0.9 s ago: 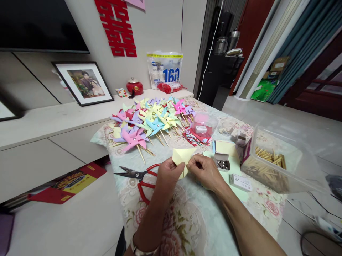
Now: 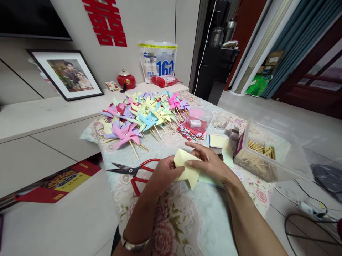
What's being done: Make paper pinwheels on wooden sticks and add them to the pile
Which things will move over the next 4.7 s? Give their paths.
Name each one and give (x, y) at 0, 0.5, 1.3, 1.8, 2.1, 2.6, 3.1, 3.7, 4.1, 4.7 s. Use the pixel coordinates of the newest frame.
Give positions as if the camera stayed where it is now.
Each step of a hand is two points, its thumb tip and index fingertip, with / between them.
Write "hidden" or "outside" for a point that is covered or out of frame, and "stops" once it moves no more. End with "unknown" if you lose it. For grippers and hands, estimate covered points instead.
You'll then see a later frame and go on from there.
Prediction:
pale yellow paper pinwheel: (187, 167) (185, 162) (177, 152) (177, 152) (177, 153) (177, 153) (182, 160) (188, 165) (190, 159) (192, 145)
left hand: (188, 168)/(190, 161) (186, 164)/(186, 157) (181, 157)/(179, 151) (181, 157)/(179, 151) (181, 157)/(179, 152) (181, 157)/(180, 152) (183, 161)/(181, 155) (187, 169)/(189, 160) (191, 150)/(187, 149) (193, 148)/(189, 144)
right hand: (188, 162)/(184, 143) (188, 157)/(186, 142) (182, 159)/(187, 164) (184, 159)/(188, 164) (184, 160)/(188, 165) (184, 159)/(187, 165) (191, 148)/(189, 139) (188, 166)/(181, 146) (192, 159)/(186, 138) (194, 147)/(195, 139)

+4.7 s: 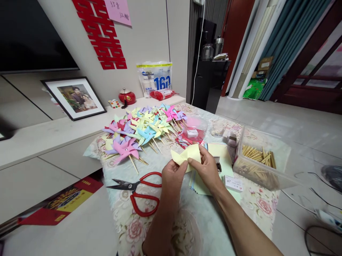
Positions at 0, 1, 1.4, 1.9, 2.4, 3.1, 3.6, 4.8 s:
pale yellow paper pinwheel: (187, 156) (186, 166) (186, 166) (186, 166) (184, 163) (185, 164) stops
left hand: (189, 160)/(186, 155) (190, 165)/(189, 161) (191, 165)/(189, 162) (190, 165)/(189, 162) (186, 162)/(186, 157) (187, 163)/(186, 158) (188, 164)/(187, 159) (190, 165)/(189, 160)
right hand: (189, 159)/(189, 151) (188, 159)/(189, 161) (188, 159)/(191, 163) (188, 158)/(189, 161) (190, 154)/(195, 143) (187, 160)/(192, 145) (188, 158)/(188, 161) (187, 161)/(189, 164)

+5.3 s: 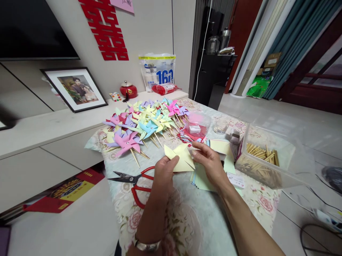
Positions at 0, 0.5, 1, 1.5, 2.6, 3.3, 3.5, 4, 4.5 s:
left hand: (182, 155)/(181, 154) (178, 155)/(177, 156) (180, 157)/(180, 156) (180, 157)/(180, 155) (184, 159)/(184, 158) (185, 160)/(185, 158) stops
right hand: (192, 151)/(192, 143) (186, 162)/(181, 162) (185, 164)/(185, 169) (189, 161)/(182, 163) (186, 164)/(187, 167) (188, 165)/(189, 168) stops

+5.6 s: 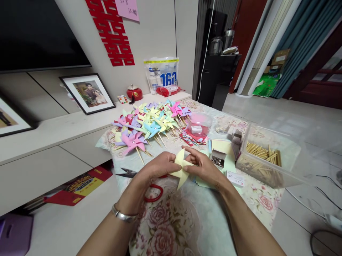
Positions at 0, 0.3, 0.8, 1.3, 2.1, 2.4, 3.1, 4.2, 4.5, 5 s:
pale yellow paper pinwheel: (182, 167) (183, 168) (186, 166) (188, 157) (184, 160) (184, 161) (176, 157) (179, 160) stops
left hand: (182, 171)/(180, 171) (182, 171)/(182, 172) (185, 150)/(183, 159) (191, 157)/(191, 154) (186, 160)/(186, 156) (185, 160)/(185, 157) (176, 157)/(176, 158) (182, 160)/(182, 157) (184, 160)/(183, 157) (186, 161)/(185, 159)
right hand: (184, 168)/(181, 147) (186, 170)/(181, 147) (188, 166)/(185, 144) (191, 158)/(191, 139) (186, 159)/(183, 151) (186, 162)/(183, 154) (187, 161)/(182, 158) (183, 164)/(184, 167) stops

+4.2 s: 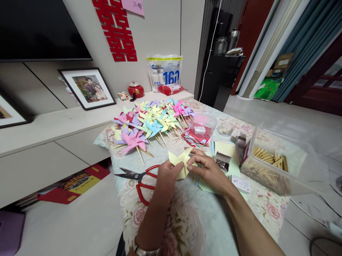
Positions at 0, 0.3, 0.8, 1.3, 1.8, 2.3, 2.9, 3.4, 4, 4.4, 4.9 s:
pale yellow paper pinwheel: (182, 162) (183, 163) (184, 164) (186, 165) (187, 167) (188, 167) (189, 166) (188, 166) stops
left hand: (186, 162)/(185, 159) (188, 163)/(187, 159) (190, 164)/(189, 162) (192, 166)/(191, 163) (192, 168)/(192, 167) (193, 168)/(192, 169) (191, 167)/(191, 170) (192, 166)/(191, 168) (190, 166)/(188, 164) stops
right hand: (187, 167)/(188, 170) (188, 165)/(189, 169) (189, 165)/(190, 169) (190, 168)/(191, 169) (189, 169)/(192, 167) (190, 170)/(193, 166) (192, 168)/(193, 165) (191, 168)/(193, 164) (191, 163)/(193, 160) (190, 164)/(195, 160) (196, 156)/(197, 155)

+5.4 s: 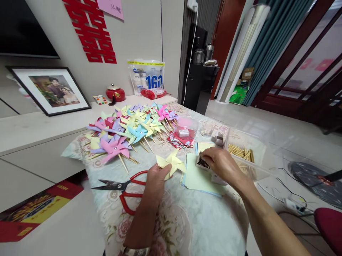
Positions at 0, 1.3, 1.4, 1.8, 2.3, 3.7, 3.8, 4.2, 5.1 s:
pale yellow paper pinwheel: (172, 164) (172, 164) (173, 164) (172, 164) (160, 157) (168, 159) stops
small metal thumbtack: hidden hidden hidden (201, 153) (177, 159) hidden hidden (180, 157) (172, 164)
left hand: (173, 164)/(171, 163) (173, 164)/(172, 162) (173, 164)/(172, 162) (173, 165)/(172, 163) (162, 160)/(159, 160) (168, 161)/(165, 162) (168, 161)/(165, 161) (169, 161)/(166, 157) (172, 162)/(169, 158)
right hand: (206, 157)/(204, 163) (205, 160)/(202, 161) (203, 159)/(202, 160) (206, 157)/(204, 160) (182, 160)/(180, 162) (178, 162)/(175, 165) (179, 160)/(177, 163) (181, 156)/(181, 159) (173, 162)/(173, 164)

